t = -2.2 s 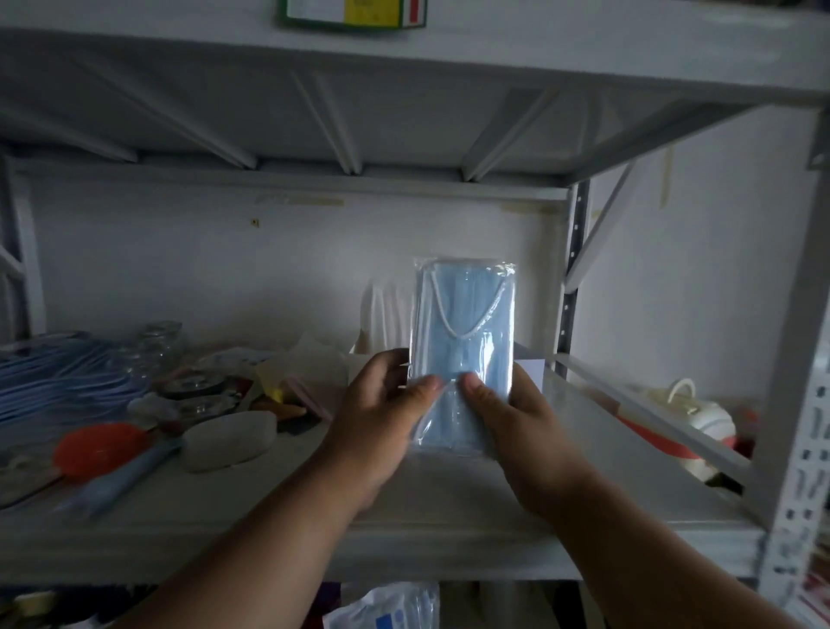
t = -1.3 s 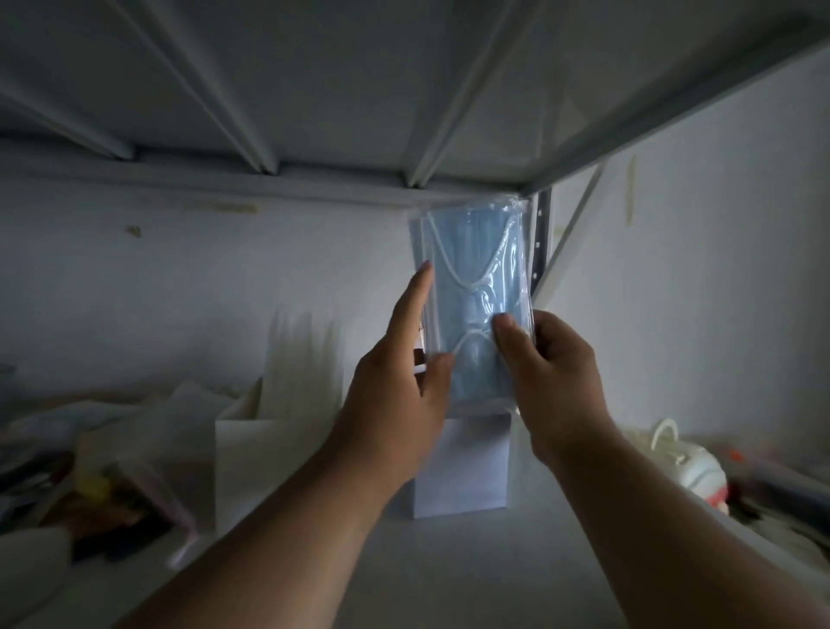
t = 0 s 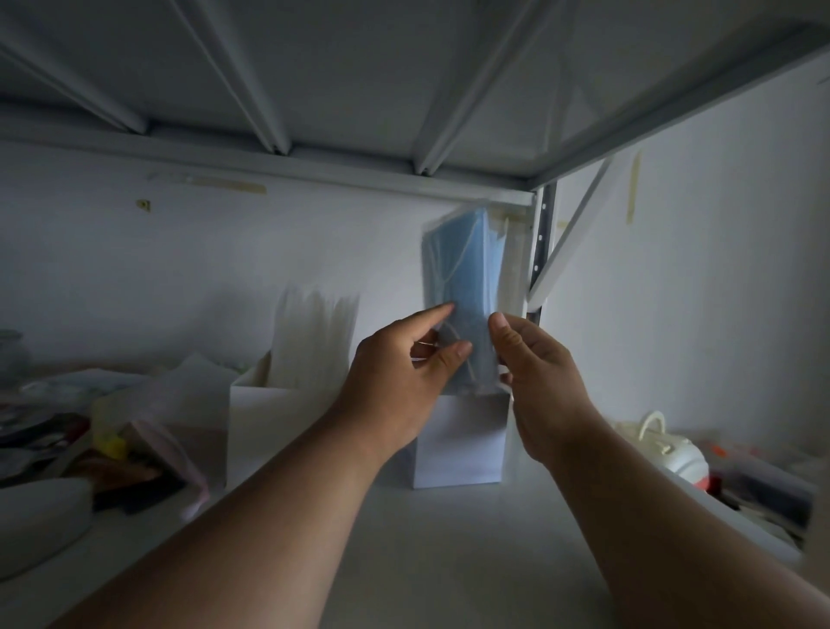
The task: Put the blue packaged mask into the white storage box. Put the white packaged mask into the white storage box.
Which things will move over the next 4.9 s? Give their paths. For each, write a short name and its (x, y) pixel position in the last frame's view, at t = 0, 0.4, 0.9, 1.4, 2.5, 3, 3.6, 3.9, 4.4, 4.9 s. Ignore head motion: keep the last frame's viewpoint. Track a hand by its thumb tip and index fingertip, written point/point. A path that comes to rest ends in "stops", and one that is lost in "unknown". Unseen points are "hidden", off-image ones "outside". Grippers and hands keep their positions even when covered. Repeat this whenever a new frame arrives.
stack of wrapped blue masks: (464, 301) (453, 312) (448, 317) (437, 334) (435, 341) stops
left hand: (461, 339)/(449, 295) (462, 338)/(444, 309) (472, 347)/(442, 330) (447, 355)/(429, 375) (443, 356)/(438, 348) (438, 355)/(434, 367) (436, 361)/(424, 346) (427, 405)/(417, 380) outside outside
right hand: (504, 313)/(475, 317) (486, 324)/(470, 327) (469, 341)/(470, 338) (469, 348)/(465, 352) (463, 366)/(464, 370) (463, 368)/(466, 375) (476, 352)/(493, 347) (488, 403)/(510, 380) outside outside

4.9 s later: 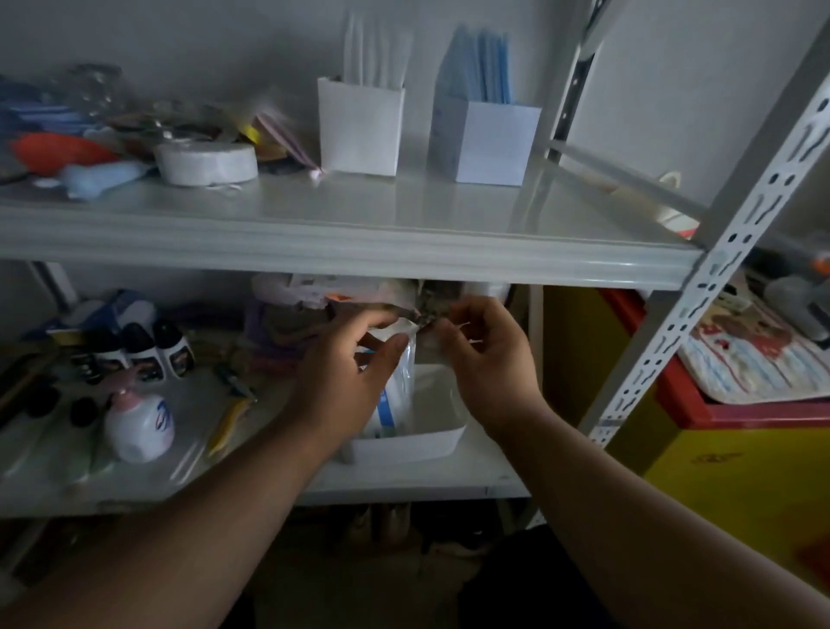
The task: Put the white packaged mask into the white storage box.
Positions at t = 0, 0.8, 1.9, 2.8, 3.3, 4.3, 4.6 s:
bundle of white mask packs with blue stripe: (392, 389) (376, 380) (389, 387) outside (519, 84) (598, 151) (582, 156)
left hand: (401, 337)/(402, 320) (373, 382)/(334, 342) (368, 376)/(366, 359) (508, 107)/outside (534, 154)/(496, 111) (585, 147)/(565, 151) (532, 98)/(523, 87)
right hand: (442, 323)/(447, 314) (389, 381)/(415, 367) (387, 405)/(394, 371) (528, 20)/outside (514, 164)/(531, 130) (611, 143)/(618, 145) (571, 122)/(594, 90)

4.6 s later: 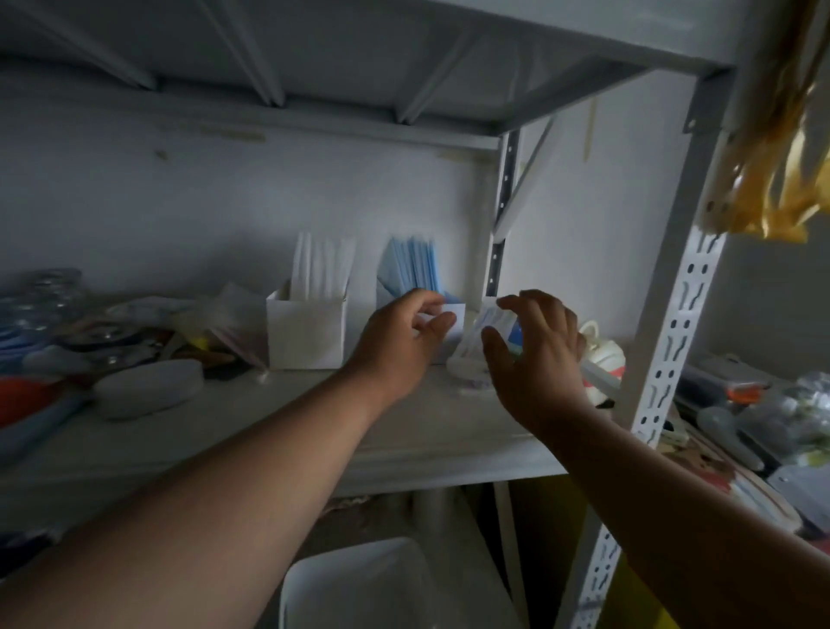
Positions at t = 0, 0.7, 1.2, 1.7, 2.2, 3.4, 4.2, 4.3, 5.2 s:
stack of wrapped white masks: (322, 267) (322, 267) (332, 265) (361, 280) (326, 286) (322, 283) (336, 275) (339, 275) (360, 284)
white surgical mask box: (307, 332) (312, 337) (334, 342) (354, 361) (347, 355) (334, 352) stops
left hand: (450, 315)/(443, 301) (287, 308)/(276, 293) (305, 311)/(318, 307) (332, 316)/(326, 301) (304, 316)/(289, 276) (286, 269)/(277, 260) (279, 267)/(277, 258) (273, 272)/(284, 256) (293, 296)/(299, 274)
right hand: (485, 334)/(500, 305) (320, 324)/(327, 302) (302, 349)/(348, 314) (343, 343)/(392, 323) (409, 331)/(410, 328) (340, 291)/(372, 247) (376, 297)/(383, 280) (380, 293)/(389, 278) (402, 281)/(411, 262)

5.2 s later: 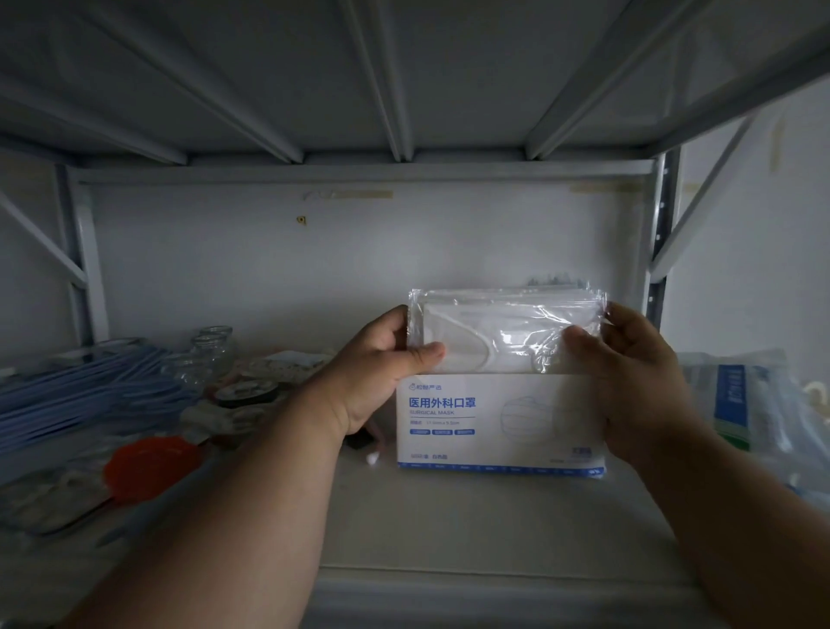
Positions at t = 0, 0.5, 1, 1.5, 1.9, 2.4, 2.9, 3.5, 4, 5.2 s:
stack of wrapped white masks: (506, 336) (496, 339) (496, 340) (494, 343) (495, 346) (494, 352) (493, 354) (492, 362) stops
left hand: (438, 352)/(444, 326) (439, 354)/(441, 339) (437, 334)/(445, 338) (441, 338)/(434, 338) (439, 336)/(431, 332) (446, 349)/(443, 346) (437, 336)/(438, 333) (441, 341)/(442, 344) (451, 359)/(446, 361) (441, 353)/(457, 351)
right hand: (567, 332)/(577, 308) (558, 344)/(565, 332) (554, 344)/(563, 343) (559, 342)/(562, 339) (561, 338)/(571, 317) (564, 342)/(550, 329) (561, 338)/(554, 345) (549, 351)/(559, 362) (547, 355)/(554, 366) (554, 360)/(536, 355)

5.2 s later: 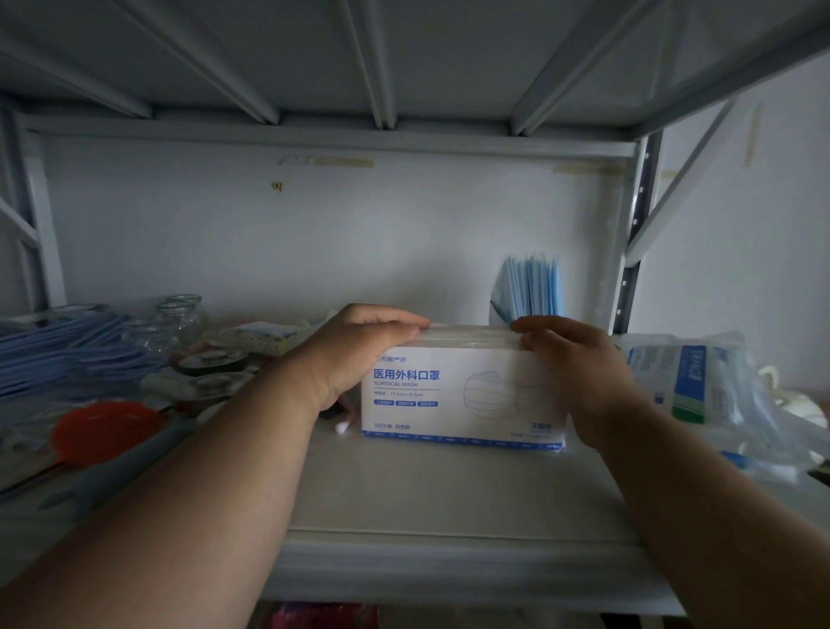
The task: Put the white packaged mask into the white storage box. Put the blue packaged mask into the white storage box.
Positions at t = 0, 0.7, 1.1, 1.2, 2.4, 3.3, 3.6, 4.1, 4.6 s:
stack of wrapped white masks: (467, 337) (471, 337) (469, 336) (470, 336) (467, 364) (446, 315) (442, 309) (448, 308) hidden
white surgical mask box: (463, 396) (463, 396) (462, 397) (463, 398) (489, 456) (446, 374) (437, 358) (452, 358) (468, 363)
bluish-white surgical mask box: hidden hidden (583, 336) (583, 336) (583, 336) (583, 336) (583, 336) (583, 336) (555, 349)
left hand: (415, 324)/(431, 323) (437, 327)/(437, 325) (436, 331)/(433, 320) (438, 333)/(425, 328) (485, 428)/(448, 358) (422, 357)/(427, 325) (413, 347)/(419, 316) (460, 318)/(451, 291) (491, 308)/(482, 301)
right hand: (526, 334)/(509, 329) (520, 326)/(510, 334) (515, 330)/(506, 333) (506, 329)/(503, 335) (519, 431)/(529, 388) (472, 364)/(481, 323) (460, 356)/(467, 319) (478, 333)/(498, 297) (508, 322)/(573, 303)

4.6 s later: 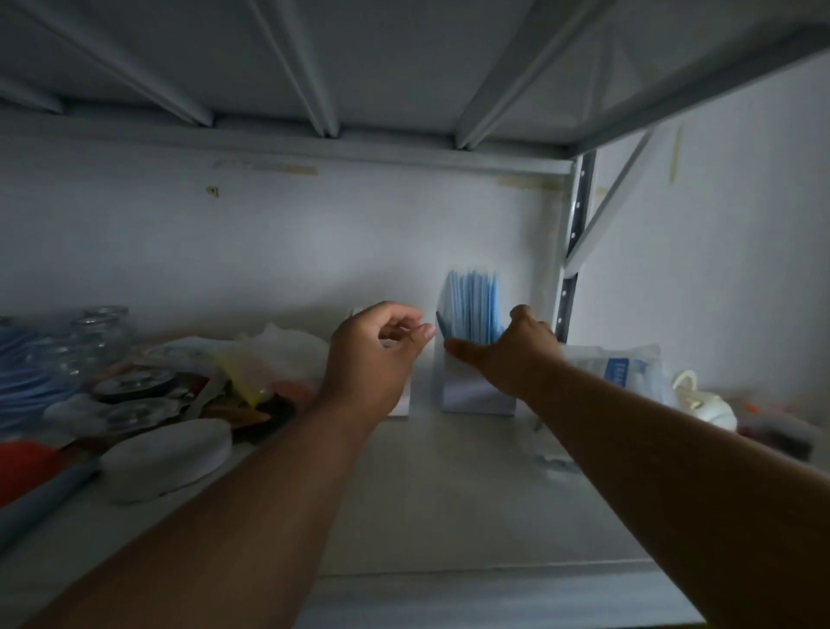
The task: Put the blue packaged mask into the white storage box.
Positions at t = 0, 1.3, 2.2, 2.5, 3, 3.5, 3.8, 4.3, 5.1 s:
stack of wrapped blue masks: (471, 307) (492, 241) (333, 363) (358, 364) (359, 363) (372, 366) (378, 369) (409, 335) (406, 344)
bluish-white surgical mask box: (475, 380) (519, 341) (347, 506) (373, 500) (391, 482) (391, 483) (389, 480) (399, 461) (399, 461)
left hand: (427, 329)/(418, 321) (431, 288)/(404, 268) (303, 455)/(265, 371) (321, 471)/(278, 369) (313, 458)/(271, 331) (342, 395)/(332, 337) (338, 386)/(332, 349) (340, 340)/(338, 315) (326, 355)/(343, 328)
right hand: (445, 341)/(509, 320) (545, 310)/(590, 275) (439, 430)/(442, 369) (433, 459)/(464, 354) (449, 460)/(478, 360) (447, 459)/(478, 357) (448, 452)/(476, 358) (473, 359)/(472, 315) (476, 358)/(470, 335)

